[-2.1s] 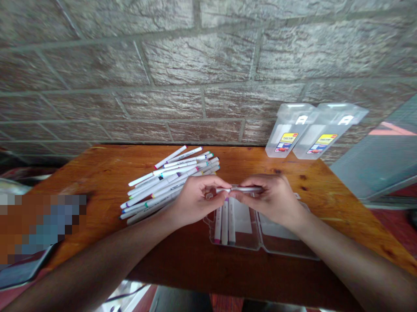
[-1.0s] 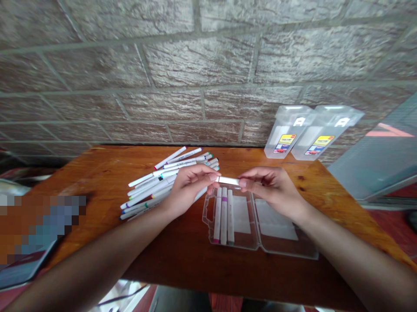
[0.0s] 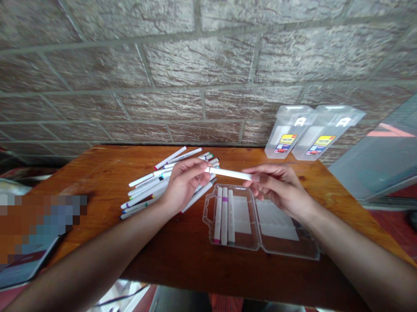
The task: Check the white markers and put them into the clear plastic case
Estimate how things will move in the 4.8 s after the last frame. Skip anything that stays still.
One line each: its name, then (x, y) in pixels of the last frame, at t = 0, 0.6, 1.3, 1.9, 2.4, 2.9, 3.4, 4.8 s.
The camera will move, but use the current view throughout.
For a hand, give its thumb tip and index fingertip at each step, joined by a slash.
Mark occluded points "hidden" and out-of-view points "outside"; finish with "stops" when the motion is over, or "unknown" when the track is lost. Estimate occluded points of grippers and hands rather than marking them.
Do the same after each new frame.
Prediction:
white marker with dark band: (227, 173) (228, 173) (227, 171) (229, 172) stops
left hand: (211, 166)/(211, 169) (210, 166)/(210, 168) (212, 165)/(214, 167) (222, 176)/(220, 171) (214, 176)/(225, 167) (216, 176)/(227, 167) (217, 175)/(226, 168) (222, 176)/(222, 172)
right hand: (252, 179)/(244, 171) (253, 181)/(244, 172) (253, 173)/(247, 168) (248, 170)/(245, 168) (252, 164)/(251, 166) (252, 164)/(251, 168) stops

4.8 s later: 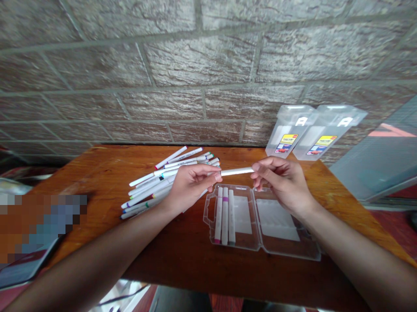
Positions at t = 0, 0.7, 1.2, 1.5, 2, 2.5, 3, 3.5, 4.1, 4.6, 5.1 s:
white marker with dark band: (233, 172) (237, 180) (235, 182) (235, 180) (235, 180) (235, 185) (237, 185) (240, 189) (238, 185) (230, 176) (228, 172)
left hand: (223, 176)/(223, 172) (227, 182)/(225, 178) (225, 184)/(224, 181) (224, 182)/(224, 179) (223, 183)/(224, 180) (226, 186)/(226, 185) (228, 190)/(232, 187) (229, 198)/(234, 190) (228, 189)/(231, 186) (221, 175)/(221, 173) (216, 171)/(217, 169)
right hand: (253, 166)/(254, 170) (240, 182)/(239, 181) (239, 186)/(238, 184) (240, 183)/(238, 183) (240, 184)/(238, 184) (237, 189)/(236, 187) (235, 190)/(238, 189) (232, 195)/(241, 190) (234, 189)/(237, 190) (243, 177)/(241, 176) (251, 173)/(246, 169)

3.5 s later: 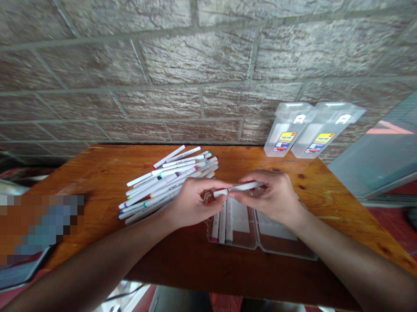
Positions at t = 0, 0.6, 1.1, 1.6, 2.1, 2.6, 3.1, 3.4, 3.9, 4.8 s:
white marker with dark band: (238, 188) (236, 184) (228, 175) (226, 171) (226, 171) (227, 172) (228, 171) (228, 172) (228, 172) (229, 168)
left hand: (227, 197)/(233, 189) (226, 188)/(229, 185) (219, 174)/(219, 172) (214, 170)/(215, 168) (214, 169)/(215, 168) (215, 170)/(216, 168) (215, 169)/(217, 168) (215, 170)/(217, 169) (216, 170)/(217, 169) (208, 165)/(213, 164)
right hand: (231, 194)/(240, 189) (232, 188)/(235, 189) (241, 176)/(239, 175) (249, 172)/(244, 167) (251, 172)/(244, 166) (250, 171)/(245, 167) (253, 170)/(247, 165) (250, 171)/(246, 167) (251, 171)/(246, 168) (257, 167)/(249, 165)

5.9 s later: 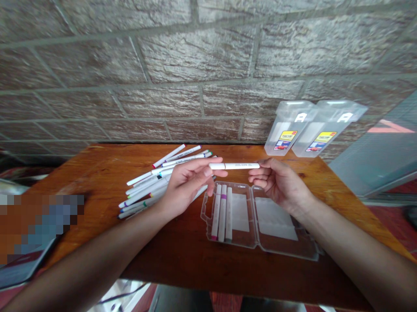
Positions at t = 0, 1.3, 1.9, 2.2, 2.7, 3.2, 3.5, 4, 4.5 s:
left hand: (212, 170)/(222, 160) (215, 176)/(222, 166) (213, 169)/(220, 169) (213, 168)/(220, 169) (218, 182)/(221, 170) (215, 168)/(221, 166) (221, 177)/(222, 166) (217, 168)/(222, 167) (218, 172)/(220, 168)
right hand: (258, 165)/(258, 165) (257, 164)/(257, 165) (255, 162)/(258, 165) (256, 161)/(258, 165) (258, 161)/(258, 165) (261, 158)/(260, 165) (261, 158)/(261, 163) (261, 155)/(260, 164) (260, 159)/(258, 165)

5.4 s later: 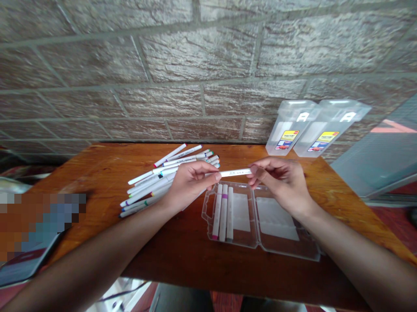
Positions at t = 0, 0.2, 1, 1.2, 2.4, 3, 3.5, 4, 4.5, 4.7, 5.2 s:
white marker with dark band: (233, 172) (232, 173) (238, 185) (238, 185) (227, 174) stops
left hand: (225, 177)/(220, 174) (224, 177)/(220, 174) (232, 189)/(230, 189) (232, 188)/(232, 188) (217, 167)/(217, 174) (213, 164)/(214, 169) stops
right hand: (247, 169)/(250, 173) (247, 170)/(249, 173) (232, 190)/(237, 190) (233, 191)/(238, 189) (243, 177)/(241, 176) (251, 175)/(244, 169) (249, 177)/(244, 169) (249, 175)/(244, 170) (254, 178)/(246, 170) stops

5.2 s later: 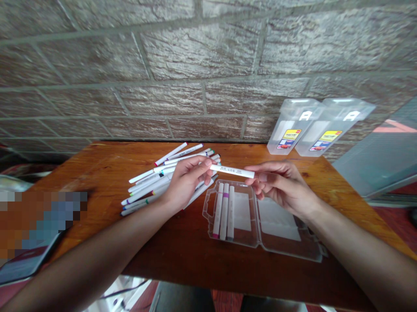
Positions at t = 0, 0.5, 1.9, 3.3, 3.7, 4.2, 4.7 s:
white marker with dark band: (227, 170) (228, 169) (225, 172) (244, 200) (244, 201) (233, 184) (232, 195)
left hand: (214, 161)/(216, 167) (216, 162)/(217, 167) (223, 169)/(228, 163) (239, 201)/(253, 193) (239, 202)/(255, 192) (236, 182)/(237, 182) (240, 180)/(231, 166)
right hand: (258, 177)/(248, 169) (249, 178)/(245, 166) (235, 193)/(232, 190) (239, 190)/(233, 191) (239, 190)/(233, 191) (233, 200)/(227, 197) (243, 189)/(228, 172)

